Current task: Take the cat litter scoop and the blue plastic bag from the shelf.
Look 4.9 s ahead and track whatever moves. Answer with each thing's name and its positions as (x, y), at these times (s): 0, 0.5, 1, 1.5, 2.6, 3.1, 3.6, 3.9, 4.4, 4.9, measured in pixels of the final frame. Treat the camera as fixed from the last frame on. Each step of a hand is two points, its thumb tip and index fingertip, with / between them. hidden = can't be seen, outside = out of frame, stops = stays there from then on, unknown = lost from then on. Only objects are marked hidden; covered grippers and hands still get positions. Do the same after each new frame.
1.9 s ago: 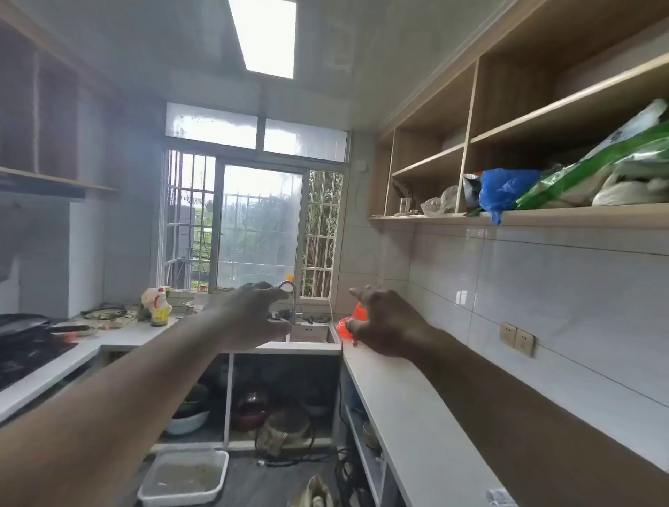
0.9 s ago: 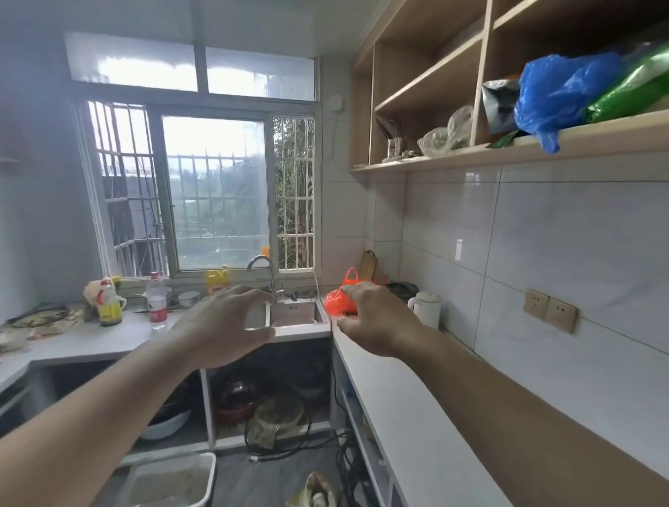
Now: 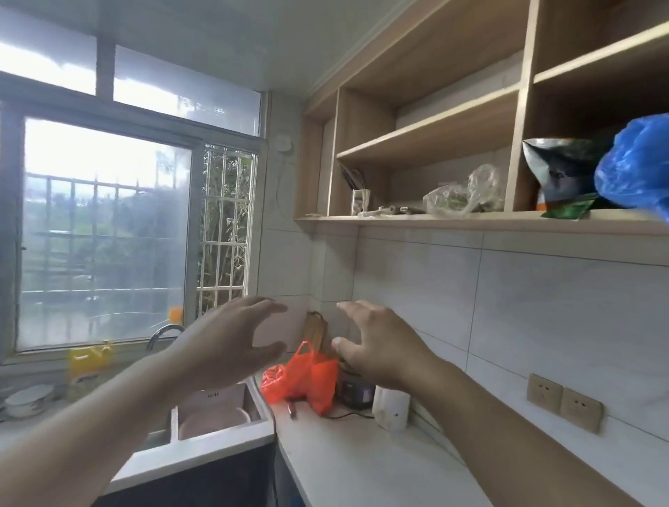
white slotted cat litter scoop: (368, 213) (368, 213) (368, 213) (368, 213) (352, 196) (340, 227) (369, 236) (417, 239) (501, 233) (497, 222)
left hand: (289, 344)/(290, 304) (322, 304)/(325, 280) (333, 273)/(334, 256) (344, 230)/(343, 219) (345, 204)/(344, 207) (328, 247)/(330, 239) (359, 261)/(356, 246) (409, 277)/(407, 275) (485, 282)/(485, 272) (496, 267)/(491, 258)
right hand: (335, 336)/(338, 298) (347, 298)/(352, 276) (350, 279)/(355, 263) (361, 258)/(369, 245) (366, 238)/(372, 232) (338, 236)/(335, 242) (360, 253)/(356, 257) (404, 268)/(401, 275) (508, 279)/(508, 286) (585, 216)/(610, 196)

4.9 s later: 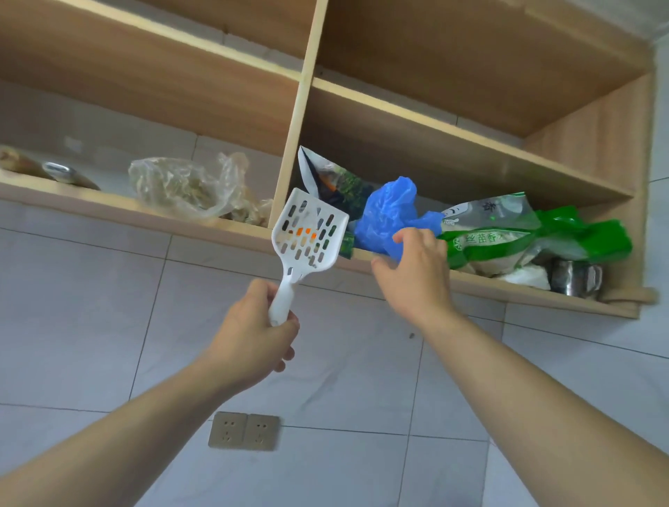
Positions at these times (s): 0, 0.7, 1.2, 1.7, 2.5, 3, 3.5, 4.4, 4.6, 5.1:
white slotted cat litter scoop: (303, 249) (289, 247) (297, 301) (307, 468) outside hidden hidden hidden hidden hidden
blue plastic bag: (392, 217) (390, 217) (407, 276) (379, 497) outside hidden hidden hidden hidden hidden
left hand: (295, 316)/(288, 302) (273, 314)/(268, 302) (287, 378)/(277, 366) outside unknown
right hand: (381, 258)/(396, 242) (389, 243)/(396, 240) (417, 313)/(426, 303) outside outside unknown

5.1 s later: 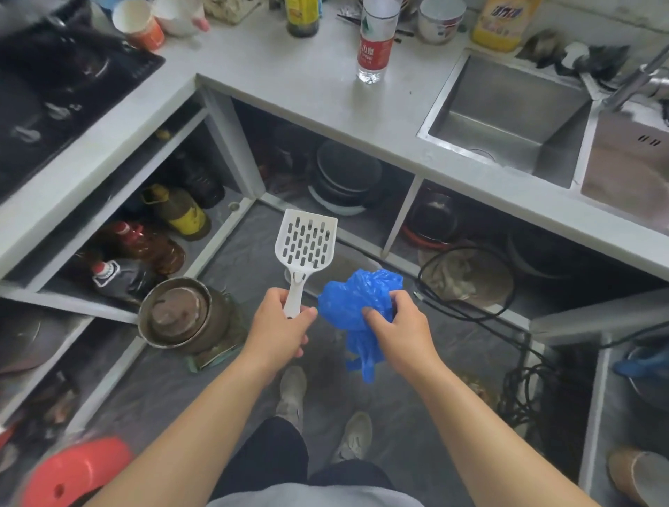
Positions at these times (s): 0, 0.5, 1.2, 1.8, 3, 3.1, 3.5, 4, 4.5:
white slotted cat litter scoop: (303, 254) (271, 201) (297, 235) (336, 289) (353, 313) (357, 317) (365, 333) stops
blue plastic bag: (360, 307) (329, 260) (342, 277) (361, 328) (370, 330) (372, 329) (373, 324) (378, 336) (367, 324)
left hand: (313, 306)/(299, 302) (284, 254)/(276, 251) (301, 274)/(295, 272) (335, 308)/(331, 308) (352, 312)/(341, 315) (357, 307)/(350, 307) (361, 316)/(373, 310) (382, 327)/(380, 314) (369, 311)/(374, 304)
right hand: (370, 309)/(378, 309) (337, 258)/(349, 266) (347, 277)/(358, 286) (365, 328)/(369, 331) (375, 323)/(380, 328) (378, 319)/(382, 324) (383, 312)/(377, 316) (390, 318)/(382, 322) (373, 325)/(377, 315)

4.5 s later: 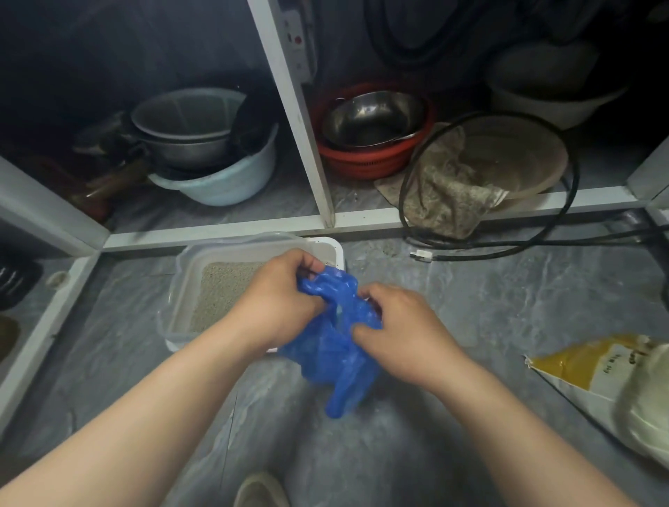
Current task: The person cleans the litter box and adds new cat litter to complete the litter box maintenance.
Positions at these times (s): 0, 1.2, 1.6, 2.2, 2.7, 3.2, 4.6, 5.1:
blue plastic bag: (334, 337) (344, 334) (374, 308) (372, 305) (372, 305) (368, 298) (352, 319) (362, 319)
left hand: (321, 300)/(325, 274) (281, 295)/(319, 278) (316, 379)/(333, 355) (345, 276)/(333, 285) (307, 304)/(297, 265) (349, 297)/(332, 283) (321, 269)/(336, 269) (312, 265)/(327, 253)
right hand: (350, 328)/(351, 303) (369, 289)/(367, 306) (413, 281)/(410, 283) (379, 303)/(359, 285) (393, 300)/(373, 286) (411, 283)/(382, 274) (394, 319)/(393, 312) (428, 312)/(412, 307)

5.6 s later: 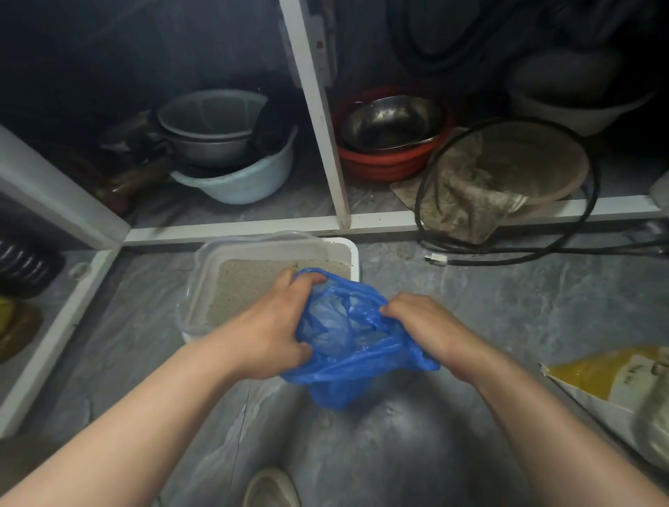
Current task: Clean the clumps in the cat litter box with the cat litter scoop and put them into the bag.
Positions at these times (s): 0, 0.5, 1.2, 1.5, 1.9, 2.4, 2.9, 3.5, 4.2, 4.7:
white slotted cat litter scoop: (330, 342) (330, 342) (330, 342) (330, 342) (330, 342) (330, 342) (330, 342) (282, 277) (310, 285) (302, 263)
blue plastic bag: (348, 335) (248, 377) (204, 357) (151, 350) (183, 361) (229, 386) (230, 401) (205, 377) (246, 367) (248, 368)
left hand: (310, 344)/(327, 276) (225, 416)/(227, 315) (160, 403)/(161, 323) (75, 396)/(90, 312) (138, 384)/(103, 310) (216, 434)/(152, 374) (245, 422)/(184, 377) (221, 391)/(148, 367) (264, 376)/(193, 351) (271, 371)/(200, 350)
right hand: (383, 311)/(389, 328) (288, 365)/(289, 318) (217, 385)/(217, 377) (170, 335)/(184, 292) (220, 308)/(211, 322) (216, 327)/(224, 336) (221, 385)/(212, 375) (286, 335)/(311, 344) (309, 352)/(315, 357) (335, 279)/(340, 280)

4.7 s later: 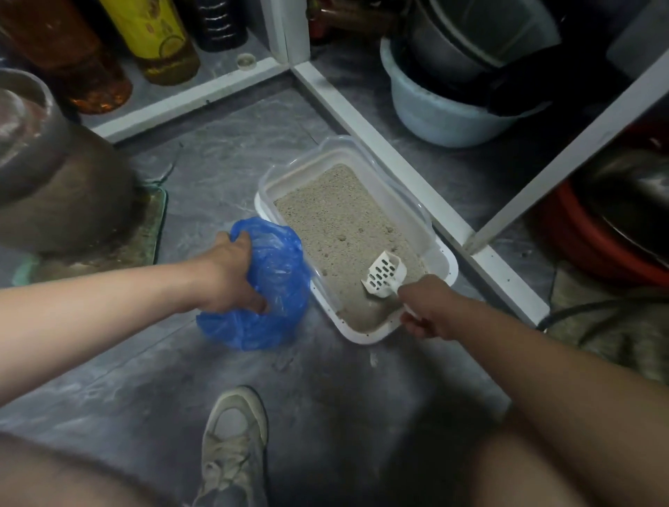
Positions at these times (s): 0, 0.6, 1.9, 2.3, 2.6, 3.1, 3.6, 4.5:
white slotted cat litter scoop: (388, 278) (395, 265) (374, 310) (374, 312) (365, 303) (359, 293) (355, 290) (325, 250)
blue plastic bag: (261, 285) (267, 293) (267, 287) (280, 294) (281, 301) (257, 283) (277, 289) (277, 289)
left hand: (272, 311)/(246, 229) (279, 320)/(255, 238) (276, 312)/(250, 246) (293, 296)/(270, 266) (294, 278)/(278, 279) (265, 271)/(244, 266) (320, 256)/(282, 255) (306, 257)/(273, 228)
right hand: (404, 294)/(407, 297) (415, 274)/(417, 273) (394, 316)/(391, 325) (401, 320)/(402, 337) (386, 308)/(386, 315) (373, 295)/(372, 303) (366, 293)/(365, 303) (334, 249)/(335, 263)

